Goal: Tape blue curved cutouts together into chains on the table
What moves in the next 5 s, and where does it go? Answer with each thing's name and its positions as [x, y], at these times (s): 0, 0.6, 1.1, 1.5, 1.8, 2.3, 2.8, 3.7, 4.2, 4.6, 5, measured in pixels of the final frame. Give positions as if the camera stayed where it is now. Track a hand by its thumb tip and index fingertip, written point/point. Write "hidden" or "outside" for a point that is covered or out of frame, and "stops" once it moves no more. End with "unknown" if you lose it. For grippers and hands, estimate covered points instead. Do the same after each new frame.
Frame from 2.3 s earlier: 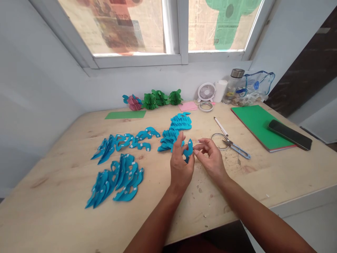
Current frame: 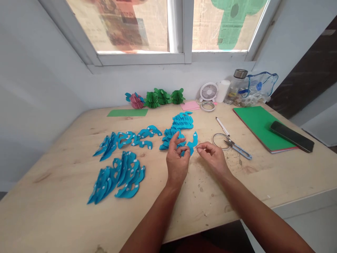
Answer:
left hand: [189, 149]/[179, 133] [190, 151]/[185, 134] [192, 152]/[192, 136] [192, 151]/[192, 135] [189, 151]/[189, 135] [191, 152]/[192, 136] [192, 151]/[195, 136] [193, 151]/[195, 137] [190, 151]/[193, 137] [190, 151]/[182, 134] [195, 151]/[183, 135]

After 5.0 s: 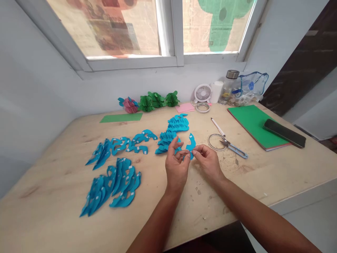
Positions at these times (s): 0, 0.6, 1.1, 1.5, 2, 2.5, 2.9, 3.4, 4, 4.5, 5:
blue curved paper cutout: [191, 148] [193, 149] [192, 149] [194, 149] [197, 151] [190, 148] [193, 148] [199, 145] [200, 155] [194, 157] [195, 159]
left hand: [190, 154]/[178, 137] [196, 158]/[184, 137] [196, 157]/[184, 136] [196, 158]/[186, 136] [199, 161]/[189, 137] [193, 154]/[180, 137] [193, 155]/[184, 138] [195, 154]/[195, 157] [195, 158]/[197, 162] [191, 157]/[192, 160] [192, 156]/[193, 160]
right hand: [192, 151]/[192, 152] [199, 145]/[197, 142] [200, 148]/[197, 145] [201, 147]/[197, 145] [204, 145]/[200, 147] [201, 144]/[200, 146] [195, 150]/[194, 152] [200, 144]/[200, 145] [201, 146]/[199, 147] [194, 154]/[192, 156] [195, 155]/[193, 158]

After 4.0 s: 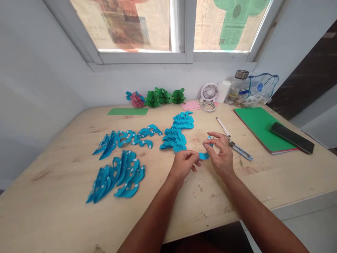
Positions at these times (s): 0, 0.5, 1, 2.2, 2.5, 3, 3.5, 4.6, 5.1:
blue curved paper cutout: [205, 153] [199, 155] [200, 156] [200, 158] [200, 158] [200, 158] [200, 158] [204, 143] [204, 143]
left hand: [200, 156]/[202, 160] [197, 154]/[197, 158] [197, 154]/[197, 158] [198, 155]/[198, 159] [197, 156]/[198, 159] [198, 155]/[198, 159] [198, 156]/[199, 159] [196, 149]/[199, 155] [197, 150]/[198, 154]
right hand: [207, 144]/[204, 145] [200, 152]/[197, 154] [200, 153]/[198, 155] [200, 154]/[197, 156] [201, 154]/[198, 157] [201, 154]/[198, 157] [201, 155]/[198, 158] [202, 148]/[203, 154] [201, 149]/[203, 154]

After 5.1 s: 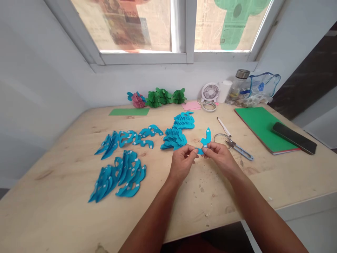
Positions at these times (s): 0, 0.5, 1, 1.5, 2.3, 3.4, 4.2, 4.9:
blue curved paper cutout: [204, 143] [200, 146] [195, 149] [193, 149] [194, 152] [192, 160] [195, 160] [197, 158]
left hand: [198, 150]/[199, 154] [197, 150]/[192, 139] [197, 153]/[193, 146] [192, 152]/[189, 143] [193, 154]/[189, 139] [194, 155]/[192, 146] [196, 158]/[199, 149] [201, 155]/[202, 149]
right hand: [201, 149]/[204, 154] [199, 153]/[204, 160] [199, 158]/[201, 165] [195, 158]/[198, 163] [199, 154]/[196, 158] [203, 150]/[199, 151] [202, 151]/[201, 153] [203, 150]/[204, 153]

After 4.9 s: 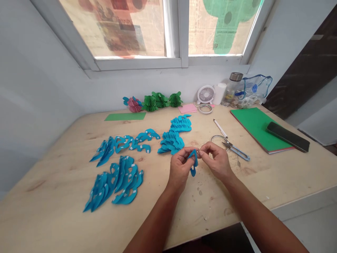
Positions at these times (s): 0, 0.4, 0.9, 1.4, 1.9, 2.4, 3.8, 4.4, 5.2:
blue curved paper cutout: [194, 161] [190, 161] [191, 158] [194, 161] [193, 163] [198, 163] [198, 163] stops
left hand: [198, 157]/[199, 152] [194, 155]/[191, 144] [191, 155]/[192, 149] [195, 154]/[195, 150] [192, 153]/[195, 152] [196, 154]/[197, 154] [196, 152]/[197, 154] [195, 153]/[195, 154] [197, 154]/[197, 156]

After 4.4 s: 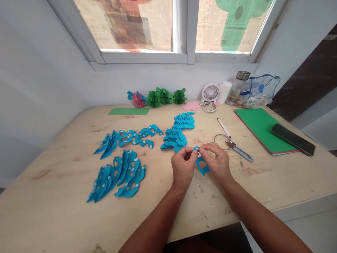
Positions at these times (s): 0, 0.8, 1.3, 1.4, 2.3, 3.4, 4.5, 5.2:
blue curved paper cutout: [201, 161] [202, 163] [200, 161] [201, 161] [208, 152] [199, 152] [202, 158] [198, 161]
blue-handled thread snips: [239, 150] [239, 150] [239, 150] [239, 150] [239, 150] [236, 146] [216, 156] [208, 161]
left hand: [198, 151]/[198, 152] [200, 152]/[200, 154] [197, 151]/[199, 153] [197, 151]/[198, 152] [210, 164]/[206, 147] [205, 157]/[203, 157] [202, 155]/[205, 156] [199, 153]/[201, 150]
right hand: [201, 150]/[199, 153] [202, 150]/[200, 153] [200, 151]/[199, 154] [200, 151]/[199, 155] [210, 142]/[211, 144] [234, 144]/[233, 144] [210, 150]/[210, 149] [200, 156]/[200, 153]

